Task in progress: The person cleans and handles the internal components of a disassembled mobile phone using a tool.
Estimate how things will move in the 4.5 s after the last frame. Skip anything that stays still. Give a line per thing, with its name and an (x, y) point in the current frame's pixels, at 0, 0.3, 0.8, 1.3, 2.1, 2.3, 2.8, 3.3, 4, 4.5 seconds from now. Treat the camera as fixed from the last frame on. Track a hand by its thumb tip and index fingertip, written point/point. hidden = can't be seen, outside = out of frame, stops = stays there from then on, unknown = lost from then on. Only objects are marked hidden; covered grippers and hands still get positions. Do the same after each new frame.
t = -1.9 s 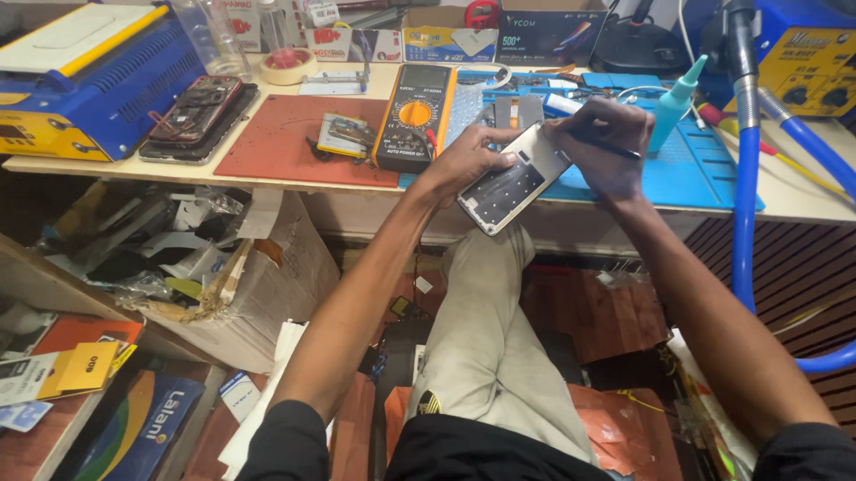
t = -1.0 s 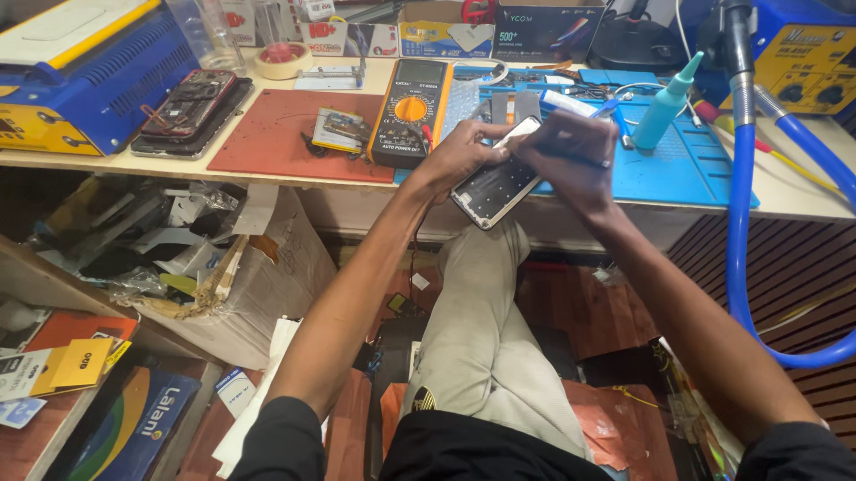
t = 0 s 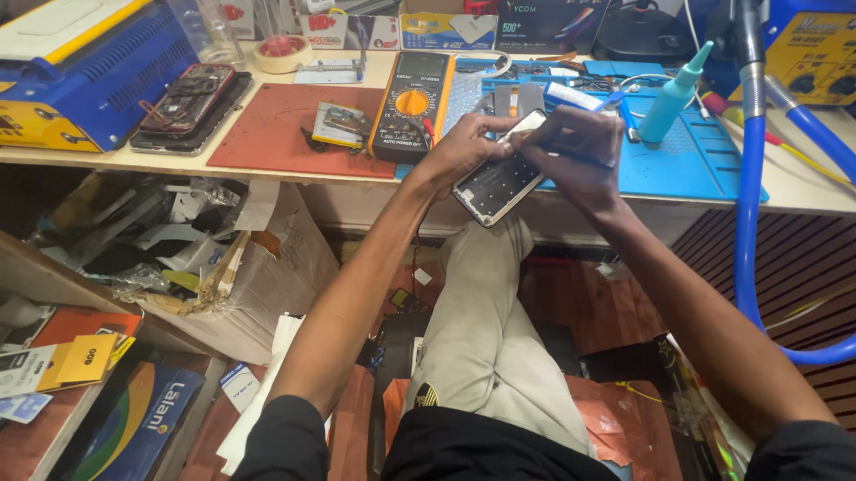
disassembled phone frame: (502, 172) (504, 172) (515, 185) (516, 194) (533, 188) (535, 184) (539, 183) stops
thin dark hand tool: (575, 155) (578, 154) (579, 156) (586, 154) (571, 164) (566, 161) (576, 154) (592, 141) (586, 146) (576, 154)
left hand: (509, 152)/(529, 125) (513, 150)/(529, 123) (523, 158)/(523, 120) (520, 154)/(543, 126) (534, 138)/(542, 119) (531, 138)/(533, 113) (525, 148)/(520, 114) (535, 125)/(514, 117) (531, 130)/(516, 122) (532, 137)/(513, 117)
right hand: (524, 142)/(530, 138) (532, 137)/(541, 134) (532, 127)/(536, 125) (531, 133)/(536, 132) (525, 136)/(536, 134) (526, 135)/(533, 133) (523, 130)/(534, 132) (533, 125)/(545, 124) (526, 129)/(536, 126) (520, 133)/(535, 136)

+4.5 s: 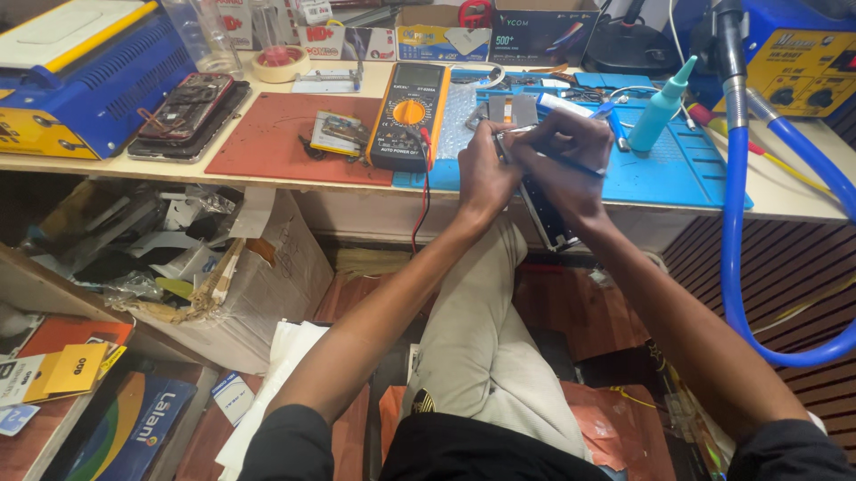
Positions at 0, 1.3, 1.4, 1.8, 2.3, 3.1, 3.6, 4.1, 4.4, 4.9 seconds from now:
thin dark hand tool: (570, 162) (580, 156) (580, 157) (591, 153) (584, 162) (583, 160) (578, 163) (585, 166) (597, 159) (604, 151)
left hand: (527, 146)/(508, 127) (528, 144)/(514, 126) (525, 153)/(515, 128) (532, 150)/(516, 127) (533, 147)/(513, 132) (530, 149)/(514, 128) (525, 153)/(514, 128) (529, 147)/(516, 127) (527, 133)/(521, 113) (520, 131)/(514, 131)
right hand: (516, 142)/(530, 145) (525, 136)/(536, 136) (525, 138)/(535, 136) (538, 128)/(548, 131) (533, 137)/(541, 135) (536, 132)/(545, 132) (527, 138)/(537, 140) (533, 138)/(545, 137) (537, 135)/(551, 136) (540, 134)/(556, 135)

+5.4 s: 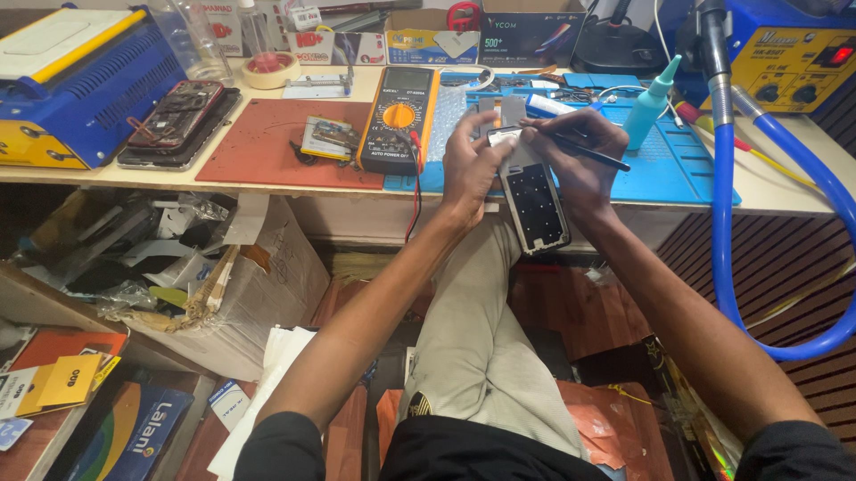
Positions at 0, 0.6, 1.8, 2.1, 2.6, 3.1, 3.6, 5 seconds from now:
thin dark hand tool: (588, 152) (591, 147) (575, 153) (574, 151) (574, 156) (567, 160) (570, 157) (563, 157)
left hand: (512, 141)/(497, 116) (509, 143)/(493, 117) (520, 138)/(510, 123) (514, 142)/(509, 121) (513, 140)/(508, 118) (519, 137)/(510, 119) (509, 142)/(506, 118) (508, 164)/(500, 120)
right hand: (530, 133)/(543, 128) (531, 132)/(540, 120) (520, 137)/(529, 132) (522, 134)/(535, 133) (520, 135)/(532, 133) (516, 139)/(524, 138) (521, 131)/(532, 134) (519, 140)/(523, 138)

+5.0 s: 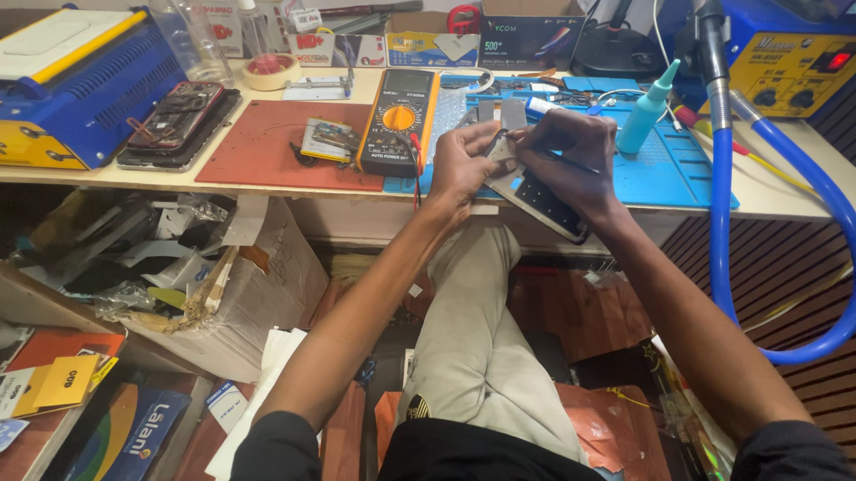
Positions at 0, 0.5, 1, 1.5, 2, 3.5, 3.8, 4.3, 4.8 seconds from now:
disassembled phone frame: (532, 191) (530, 179) (531, 182) (527, 152) (532, 140) stops
left hand: (508, 167)/(500, 123) (525, 162)/(521, 134) (514, 172)/(523, 141) (506, 165)/(509, 134) (502, 162)/(496, 132) (509, 154)/(495, 138) (518, 150)/(494, 137) (514, 149)/(495, 136) (508, 158)/(496, 134)
right hand: (520, 143)/(523, 142) (513, 145)/(521, 143) (514, 150)/(522, 149) (502, 157)/(513, 155) (508, 148)/(516, 149) (508, 156)/(518, 155) (512, 145)/(525, 147) stops

